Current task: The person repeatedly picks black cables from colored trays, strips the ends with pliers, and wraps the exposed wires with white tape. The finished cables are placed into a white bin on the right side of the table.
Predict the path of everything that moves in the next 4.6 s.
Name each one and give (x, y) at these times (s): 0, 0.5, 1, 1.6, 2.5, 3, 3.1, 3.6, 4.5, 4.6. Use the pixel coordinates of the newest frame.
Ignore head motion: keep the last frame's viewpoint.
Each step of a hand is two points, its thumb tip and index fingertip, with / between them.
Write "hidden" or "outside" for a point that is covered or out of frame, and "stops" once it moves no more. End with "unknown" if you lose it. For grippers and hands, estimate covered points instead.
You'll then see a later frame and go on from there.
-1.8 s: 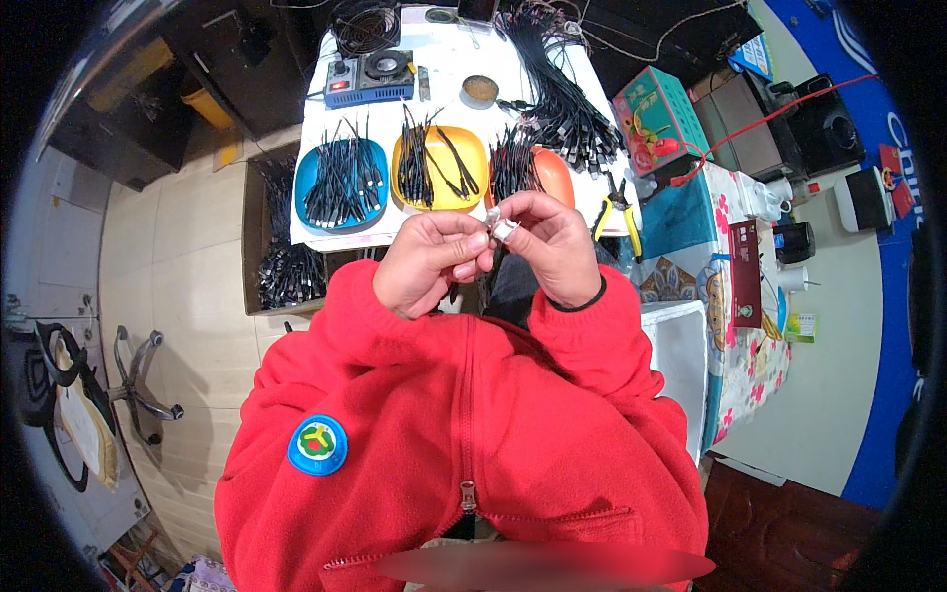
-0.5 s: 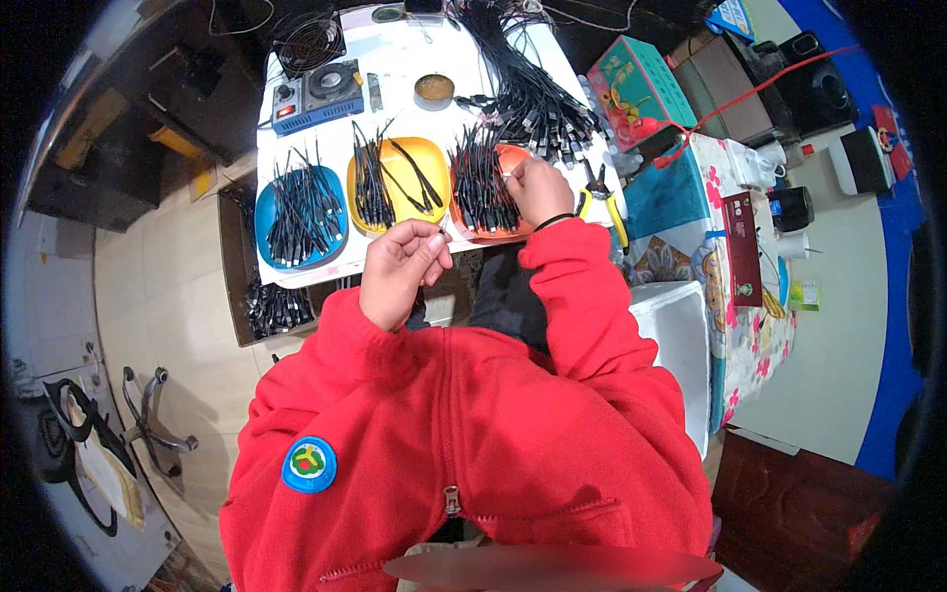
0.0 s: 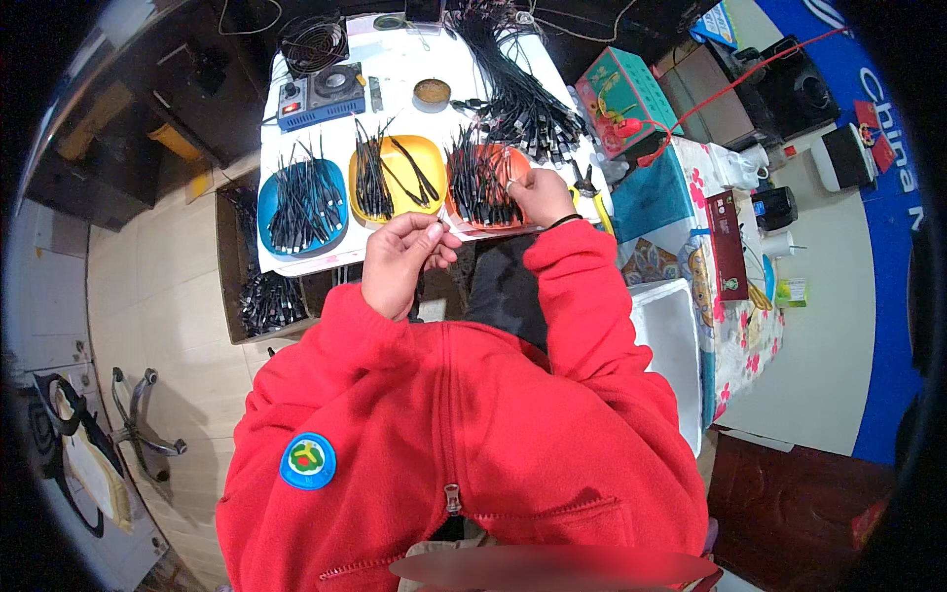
bunch of short black cables: (420, 278) (431, 266) (434, 266) (454, 245) (420, 248) (442, 250) (454, 230) (420, 285) (482, 252) (482, 278)
short black cable: (505, 175) (469, 247) (448, 249) hidden hidden hidden hidden hidden hidden hidden
long black cable: hidden hidden hidden hidden (500, 81) (544, 232) (490, 292) (446, 338) (504, 270) (518, 288)
left hand: (436, 227)/(443, 226) (430, 209)/(437, 204) (436, 220)/(443, 213) (446, 242)/(459, 240) (432, 228)/(443, 232) (444, 185)/(458, 186) (453, 165)/(470, 167) (429, 213)/(444, 214) (473, 242)/(478, 226) (482, 266)/(493, 261)
right hand: (512, 182)/(519, 191) (471, 233)/(471, 229) (464, 242)/(468, 239) (471, 230)/(465, 224) (501, 90)/(514, 89) (542, 176)/(543, 192) (498, 278)/(509, 281) (489, 265)/(484, 253) (522, 309)/(534, 276) (532, 321)/(543, 282)

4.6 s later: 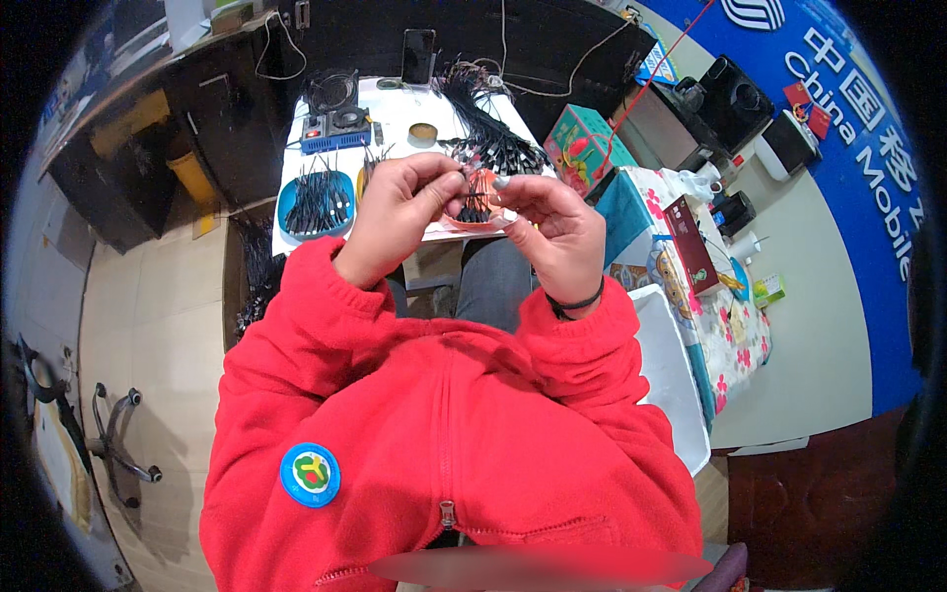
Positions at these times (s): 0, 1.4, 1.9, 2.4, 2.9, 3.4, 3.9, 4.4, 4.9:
bunch of short black cables: (462, 192) (480, 267) (477, 262) (480, 277) (480, 276) (479, 279) (457, 286) (464, 291) (462, 292)
left hand: (462, 178)/(469, 181) (472, 269)/(484, 273) (470, 267)/(478, 271) (473, 283)/(481, 284) (473, 281)/(482, 283) (472, 286)/(478, 290) (450, 289)/(457, 296) (449, 301)/(451, 291) (450, 300)/(453, 288)
right hand: (502, 215)/(506, 185) (501, 257)/(483, 253) (491, 262)/(489, 242) (489, 260)/(483, 249) (486, 264)/(480, 243) (487, 273)/(495, 283) (491, 292)/(479, 270) (479, 292)/(476, 295) (485, 297)/(482, 282)

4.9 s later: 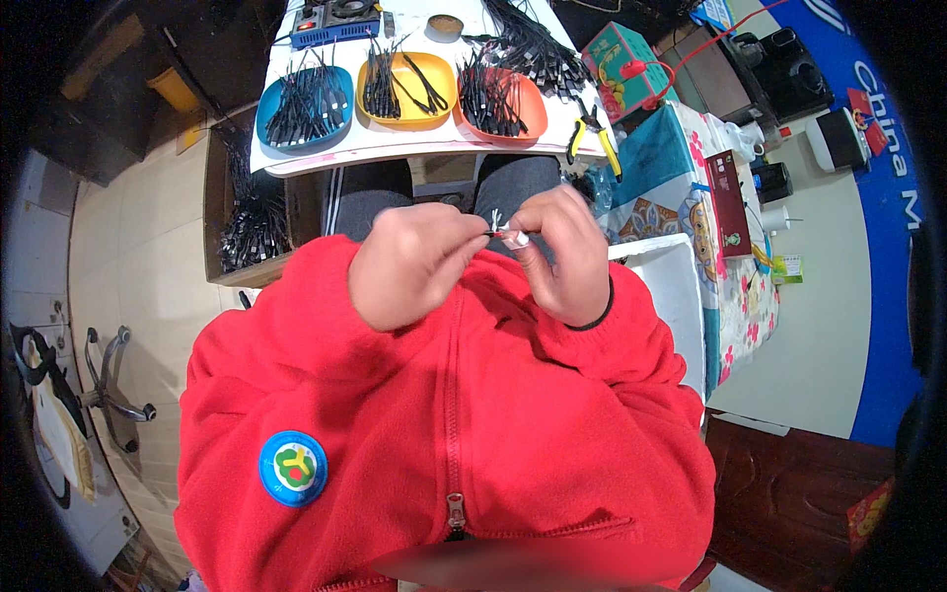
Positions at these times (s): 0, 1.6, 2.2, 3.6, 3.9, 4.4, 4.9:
bunch of short black cables: (490, 232) (454, 237) (464, 257) (468, 252) (480, 239) (477, 162) (472, 115)
left hand: (475, 243)/(479, 227) (447, 243)/(458, 235) (448, 255)/(468, 247) (454, 252)/(473, 245) (465, 238)/(486, 231) (463, 167)/(476, 157) (455, 121)/(465, 110)
right hand: (517, 239)/(517, 222) (543, 233)/(543, 217) (487, 262)/(492, 246) (494, 258)/(500, 243) (491, 240)/(508, 222) (494, 157)/(485, 151) (490, 127)/(499, 104)

